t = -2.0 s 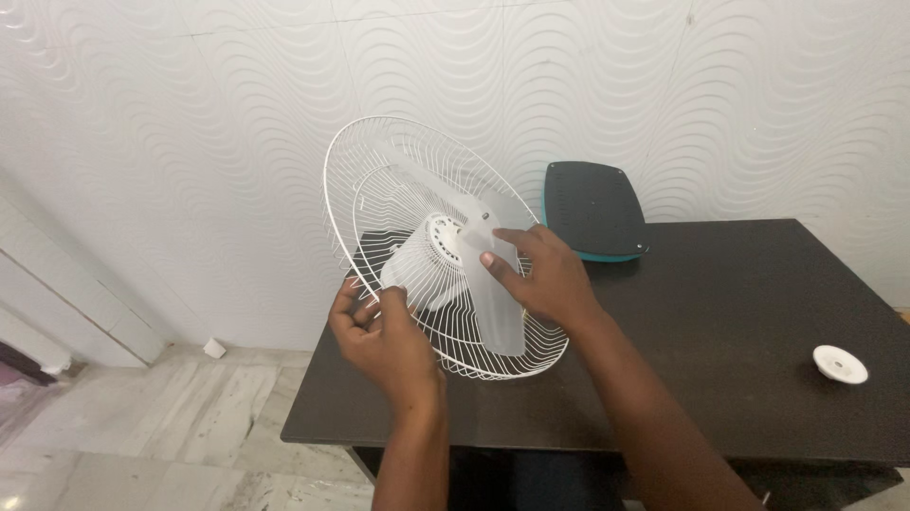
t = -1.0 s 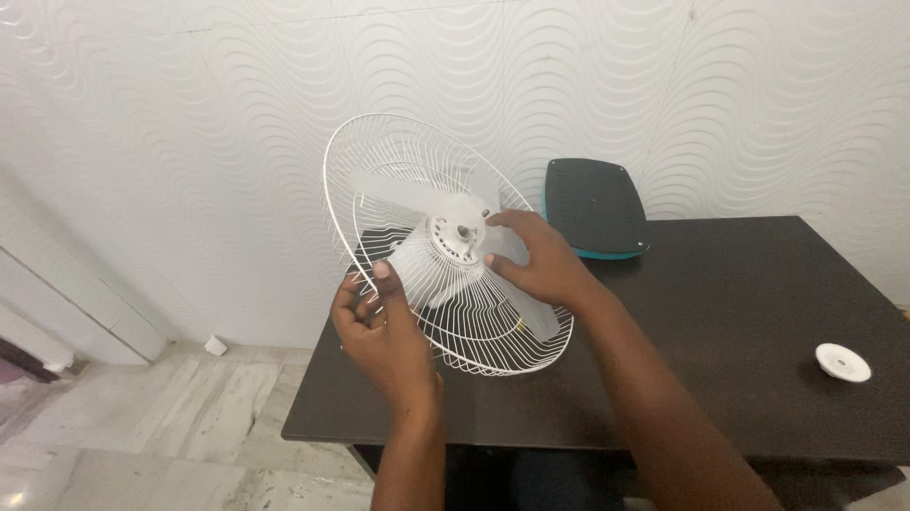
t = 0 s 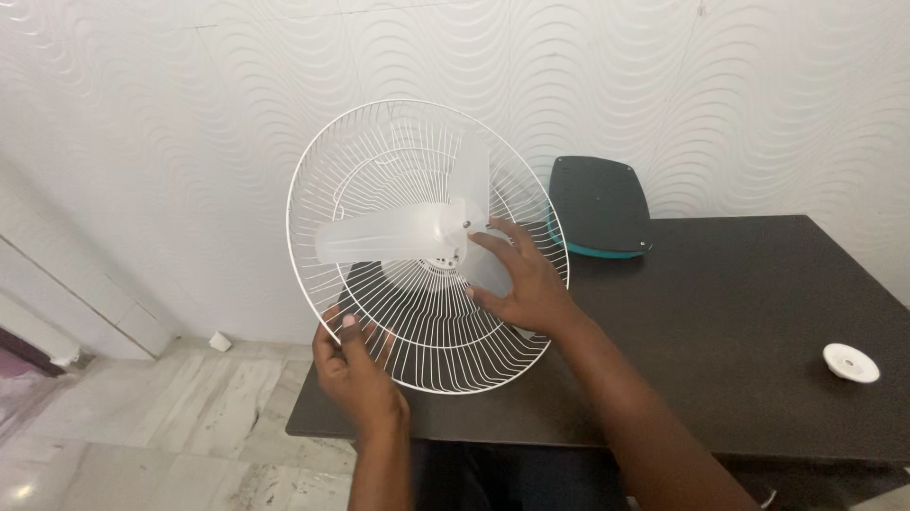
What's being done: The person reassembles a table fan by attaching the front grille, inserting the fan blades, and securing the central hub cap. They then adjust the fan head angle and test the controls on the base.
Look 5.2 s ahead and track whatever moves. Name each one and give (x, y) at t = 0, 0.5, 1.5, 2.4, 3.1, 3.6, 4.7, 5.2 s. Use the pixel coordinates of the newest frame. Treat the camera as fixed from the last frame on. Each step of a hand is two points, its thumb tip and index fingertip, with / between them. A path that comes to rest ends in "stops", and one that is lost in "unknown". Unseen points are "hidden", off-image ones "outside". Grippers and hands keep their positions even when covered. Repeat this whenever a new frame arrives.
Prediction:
white fan head with wire grille: (428, 247) (435, 238) stops
round white hub cap: (850, 363) (850, 363) (850, 363) (850, 363) (850, 363) (771, 313) (483, 254) (498, 261)
left hand: (348, 319)/(339, 308) (360, 331)/(343, 324) (457, 262)/(446, 259) (481, 281)/(472, 282) (482, 281)/(473, 285) (480, 280)/(471, 284) (476, 283)/(468, 283) (482, 283)/(472, 290)
right hand: (469, 294)/(476, 237) (472, 297)/(472, 245) (477, 303)/(472, 257) (551, 270)/(564, 250) (728, 299)/(790, 316) (701, 309)/(743, 302) (481, 277)/(484, 255) (489, 285)/(502, 257)

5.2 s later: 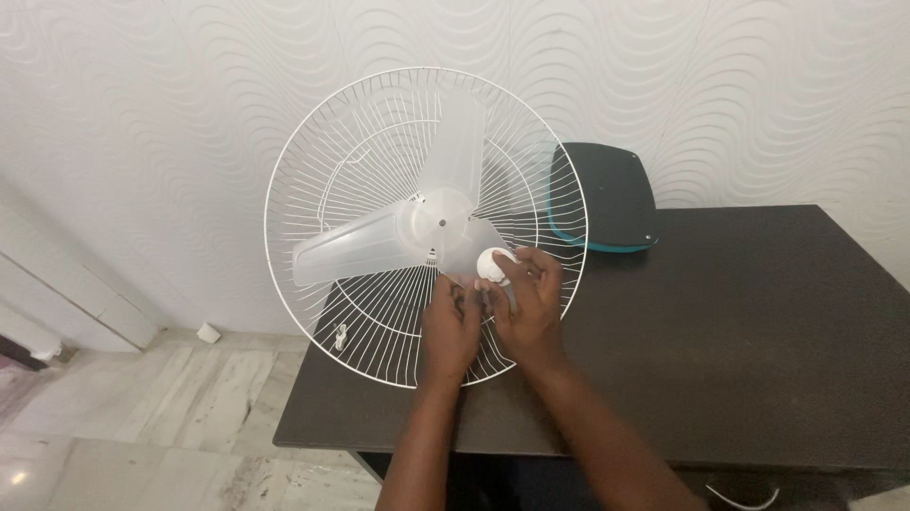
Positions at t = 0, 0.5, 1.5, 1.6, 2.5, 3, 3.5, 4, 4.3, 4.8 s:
round white hub cap: (495, 265) (493, 260) (442, 219) stops
left hand: (478, 282)/(467, 289) (475, 281)/(466, 284) (469, 295)/(460, 294) (469, 292)/(459, 294) (475, 284)/(467, 287) (470, 286)/(466, 288) (481, 279)/(468, 289) (481, 275)/(456, 284) (480, 285)/(448, 282) (456, 241)/(430, 220)
right hand: (486, 285)/(499, 255) (493, 275)/(503, 247) (442, 244)/(455, 205) (447, 248)/(465, 204) (490, 267)/(518, 263) (557, 245)/(546, 249) (560, 248)/(554, 247) (574, 237)/(572, 262) (576, 246)/(573, 269) (573, 250)/(571, 271)

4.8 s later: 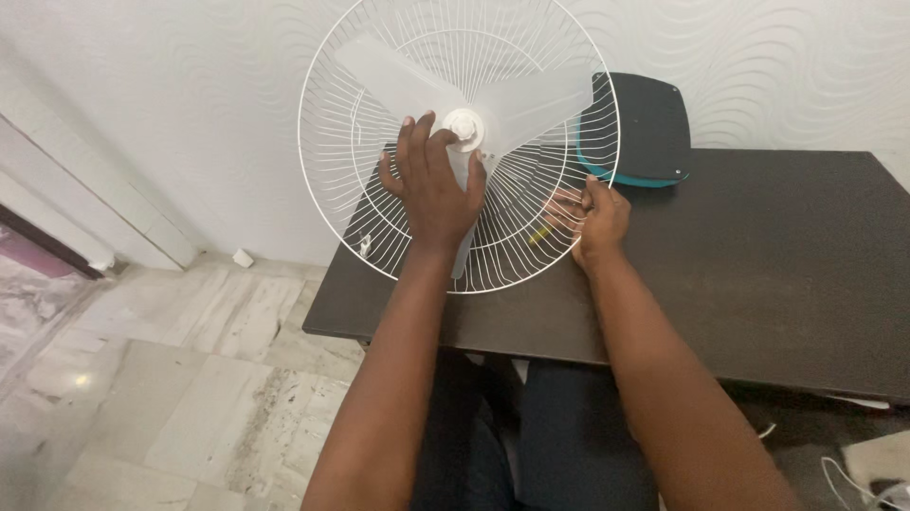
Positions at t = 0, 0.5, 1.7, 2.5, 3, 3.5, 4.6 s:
white fan head with wire grille: (458, 138) (459, 134) (463, 137) (466, 128) (476, 132) stops
left hand: (475, 158)/(450, 134) (465, 145)/(461, 120) (486, 177)/(450, 122) (484, 174)/(453, 111) (466, 176)/(457, 123) (455, 174)/(450, 125) (457, 172)/(444, 118)

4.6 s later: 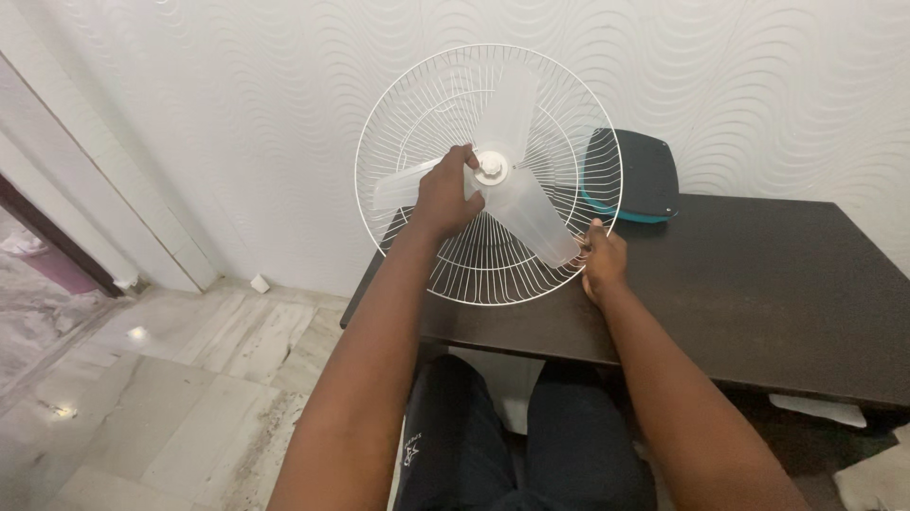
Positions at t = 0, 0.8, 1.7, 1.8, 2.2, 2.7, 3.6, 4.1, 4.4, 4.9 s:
left hand: (477, 199)/(469, 156) (480, 202)/(472, 162) (479, 201)/(474, 156) (478, 200)/(472, 160) (477, 200)/(473, 165) (478, 199)/(473, 165) (478, 198)/(471, 154) (479, 199)/(477, 167) (480, 201)/(477, 172) (483, 205)/(476, 177)
right hand: (598, 221)/(589, 238) (599, 220)/(590, 238) (598, 223)/(590, 241) (599, 223)/(590, 240) (598, 224)/(589, 240) (599, 223)/(591, 240) (598, 222)/(590, 242) (610, 228)/(624, 231) (524, 199)/(547, 167) (503, 183)/(526, 160)

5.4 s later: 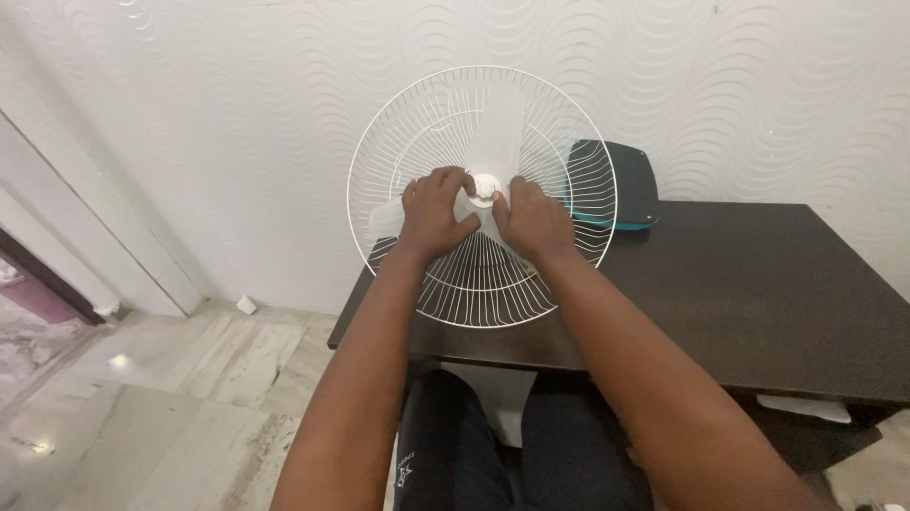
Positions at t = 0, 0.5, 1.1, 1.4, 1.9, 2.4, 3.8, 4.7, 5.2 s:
left hand: (473, 220)/(468, 191) (474, 218)/(470, 182) (475, 222)/(473, 185) (474, 223)/(474, 187) (481, 222)/(475, 206) (493, 201)/(483, 178) (505, 186)/(471, 191) (495, 179)/(468, 201) (507, 178)/(485, 200)
right hand: (496, 197)/(515, 193) (499, 192)/(515, 197) (496, 203)/(523, 208) (496, 203)/(524, 208) (504, 181)/(524, 200) (504, 195)/(517, 198) (513, 197)/(516, 198) (506, 208)/(508, 206) (514, 215)/(515, 217)

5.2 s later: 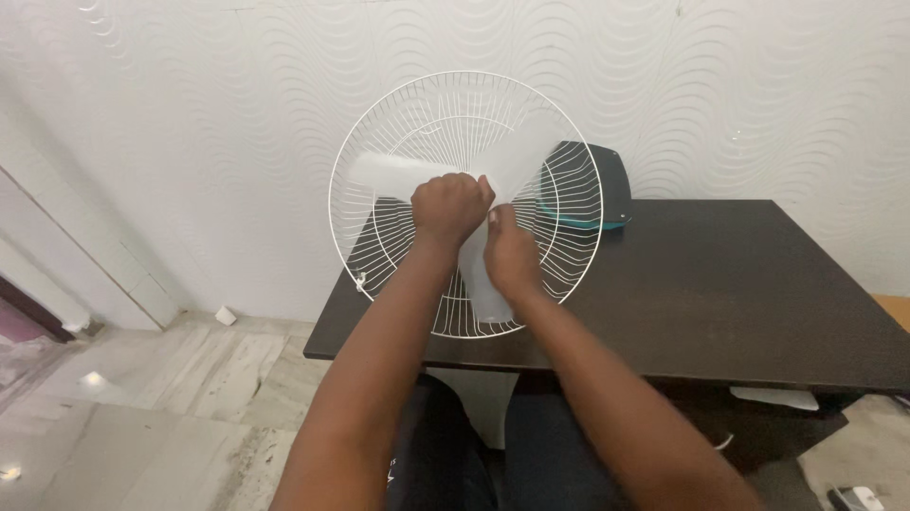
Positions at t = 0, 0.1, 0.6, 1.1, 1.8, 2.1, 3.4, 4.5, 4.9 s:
round white hub cap: (462, 191) (463, 191) (467, 193) hidden hidden hidden hidden (466, 187) (481, 185)
left hand: (483, 179)/(463, 200) (483, 178)/(464, 203) (483, 190)/(449, 202) (477, 172)/(460, 193) (487, 182)/(457, 190) (480, 176)/(457, 196) (478, 175)/(463, 197) (477, 181)/(453, 201) (504, 228)/(486, 217)
right hand: (492, 215)/(493, 216) (487, 222)/(489, 222) (490, 209)/(490, 205) (488, 209)/(490, 210) (493, 206)/(495, 201) (492, 200)/(494, 198) (498, 207)/(498, 208) (574, 217)/(574, 218) (585, 238)/(571, 237)

